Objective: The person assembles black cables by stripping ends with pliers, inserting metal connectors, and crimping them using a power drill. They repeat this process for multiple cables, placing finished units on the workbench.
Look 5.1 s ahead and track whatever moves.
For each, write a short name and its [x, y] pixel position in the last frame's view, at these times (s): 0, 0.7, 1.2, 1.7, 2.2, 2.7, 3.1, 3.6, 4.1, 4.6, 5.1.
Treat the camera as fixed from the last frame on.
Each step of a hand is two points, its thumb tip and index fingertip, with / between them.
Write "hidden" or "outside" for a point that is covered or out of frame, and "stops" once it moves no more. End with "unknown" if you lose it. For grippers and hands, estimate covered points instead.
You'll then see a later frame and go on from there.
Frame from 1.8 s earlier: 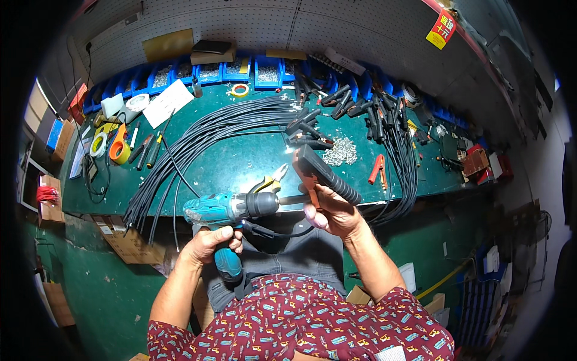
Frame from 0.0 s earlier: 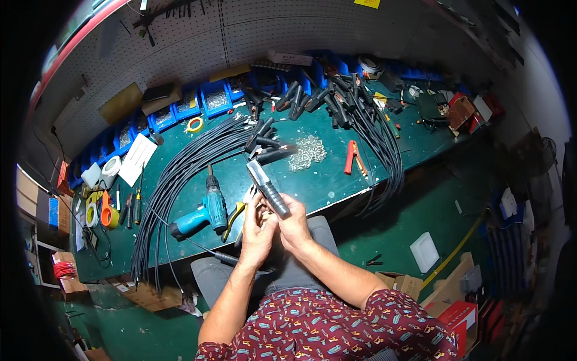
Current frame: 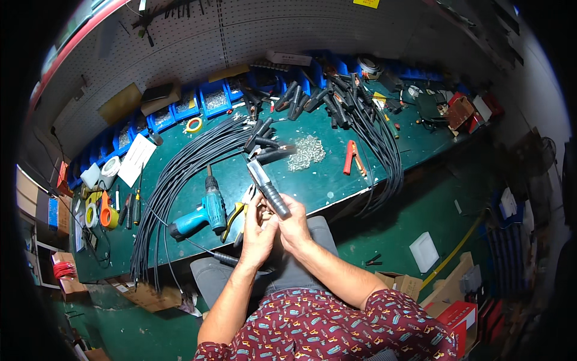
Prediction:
teal cordless drill: [207, 209] [207, 209] [207, 209] [207, 209] [207, 209] [207, 209] [207, 209] [210, 210] [182, 220] [208, 246] [205, 246]
black and copper battery clamp: [268, 190] [278, 193] [256, 189] [266, 192] [279, 187] [282, 189] [278, 187] [284, 173] [289, 171] [284, 176] [277, 181]
black cable: [197, 245] [199, 245] [200, 248] [194, 248] [193, 250] [193, 250] [190, 250] [157, 229] [151, 223] [173, 242] [170, 242]
left hand: [277, 215]/[262, 192] [277, 211]/[276, 206] [268, 210]/[267, 205] [270, 209]/[270, 205] [276, 212]/[273, 202] [274, 213]/[269, 201] [270, 217]/[262, 200] [203, 223]/[201, 199] [206, 233]/[205, 225] [218, 255]/[235, 254] [213, 254]/[229, 260]
right hand: [267, 204]/[265, 197] [280, 201]/[276, 196] [323, 153]/[325, 152] [284, 195]/[282, 192] [274, 209]/[274, 202] [277, 204]/[271, 196] [276, 200]/[267, 193] [285, 187]/[268, 182] [291, 186]/[272, 184] [287, 190]/[267, 187] [282, 198]/[263, 198]

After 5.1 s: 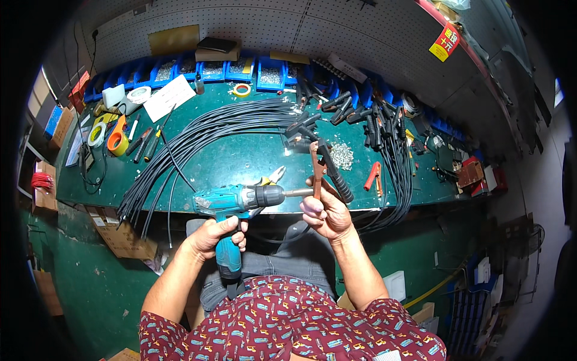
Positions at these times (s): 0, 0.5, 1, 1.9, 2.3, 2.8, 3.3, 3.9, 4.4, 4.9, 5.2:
teal cordless drill: [229, 206] [227, 209] [225, 211] [224, 213] [226, 214] [228, 216] [225, 171] [245, 172] stops
black and copper battery clamp: [325, 170] [321, 173] [319, 174] [317, 178] [317, 181] [314, 186] [362, 170] [371, 173] [380, 173] [372, 190] [370, 191]
black cable: [192, 189] [194, 190] [195, 190] [199, 192] [202, 192] [207, 194] [187, 176] [206, 193] [220, 205] [217, 207] [222, 208]
black clamp handle sleeve: [250, 229] [250, 229] [250, 229] [250, 229] [250, 229] [250, 229] [250, 229] [250, 229] [275, 221] [274, 238] [274, 238]
left hand: [234, 217]/[244, 228] [234, 223]/[242, 231] [234, 227]/[241, 233] [235, 230]/[240, 235] [237, 232]/[242, 235] [231, 233]/[243, 236] [233, 193]/[235, 178] [245, 226]/[248, 201] [254, 225]/[259, 213] [261, 232]/[258, 227] [260, 218]/[258, 196]
right hand: [323, 186]/[308, 180] [320, 188]/[304, 186] [317, 191]/[302, 186] [316, 192]/[296, 190] [314, 195]/[297, 193] [310, 201]/[298, 189] [359, 177]/[345, 163] [350, 176]/[351, 165] [369, 188]/[368, 160] [383, 186]/[366, 178] [381, 183]/[363, 175]

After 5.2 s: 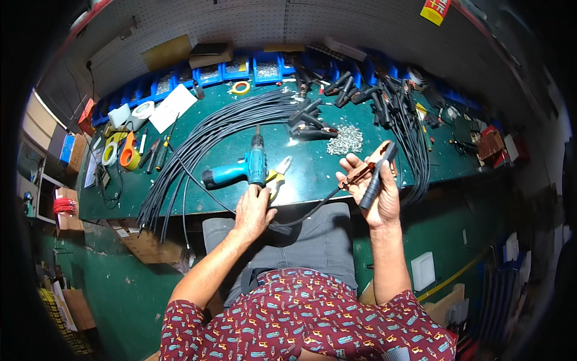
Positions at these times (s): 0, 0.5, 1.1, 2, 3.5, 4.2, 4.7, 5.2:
black and copper battery clamp: [375, 171] [371, 175] [348, 161] [330, 170] [330, 160] [335, 164] stops
yellow and black pliers: [275, 179] [274, 178] [293, 199] [296, 216] [285, 208] [291, 204] [290, 209] [292, 203]
black cable: [225, 206] [217, 199] [227, 206] [235, 212] stops
left hand: [271, 210]/[266, 189] [265, 186]/[266, 188] [272, 229]/[295, 199] [272, 244]/[294, 224] [266, 237]/[280, 213] [277, 236]/[282, 207] [276, 241]/[288, 218] [279, 235]/[284, 207]
right hand: [386, 161]/[366, 155] [385, 152]/[367, 155] [353, 132]/[339, 140] [325, 141]/[314, 153] [331, 136]/[327, 140] [342, 143]/[337, 152] stops

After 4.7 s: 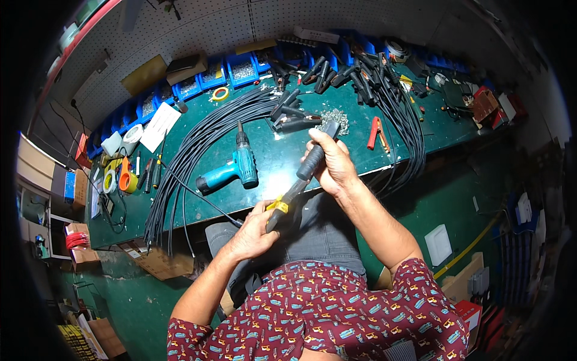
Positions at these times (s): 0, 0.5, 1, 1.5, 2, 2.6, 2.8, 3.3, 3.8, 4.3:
black and copper battery clamp: [316, 153] [315, 153] [330, 156] [367, 161] [374, 160] [356, 182] [351, 185] [345, 195] [343, 213] [337, 226]
yellow and black pliers: [282, 203] [285, 197] [288, 201] [282, 157] stops
black cable: [227, 216] [227, 215] [228, 213] [223, 211] [221, 216] [220, 228] [221, 231] [221, 233] [219, 234] [224, 238]
black clamp handle sleeve: hidden hidden hidden [275, 224] [291, 206] [320, 202] [318, 205] [326, 193] [326, 212] [325, 222]
left hand: [274, 236]/[283, 212] [277, 230]/[277, 202] [283, 230]/[292, 213] [269, 209]/[274, 196] [293, 219]/[285, 201] [326, 206]/[330, 197] [316, 191]/[332, 197] [318, 194]/[330, 201] [316, 223]/[316, 221] [321, 235]/[315, 228]
right hand: [314, 131]/[315, 140] [317, 130]/[317, 140] [325, 131]/[324, 136] [370, 126]/[361, 131] [384, 133]/[380, 133] [362, 159]/[360, 148] [363, 155]/[351, 152] [361, 166]/[345, 163] [351, 156]/[330, 190] [339, 183]/[325, 212]

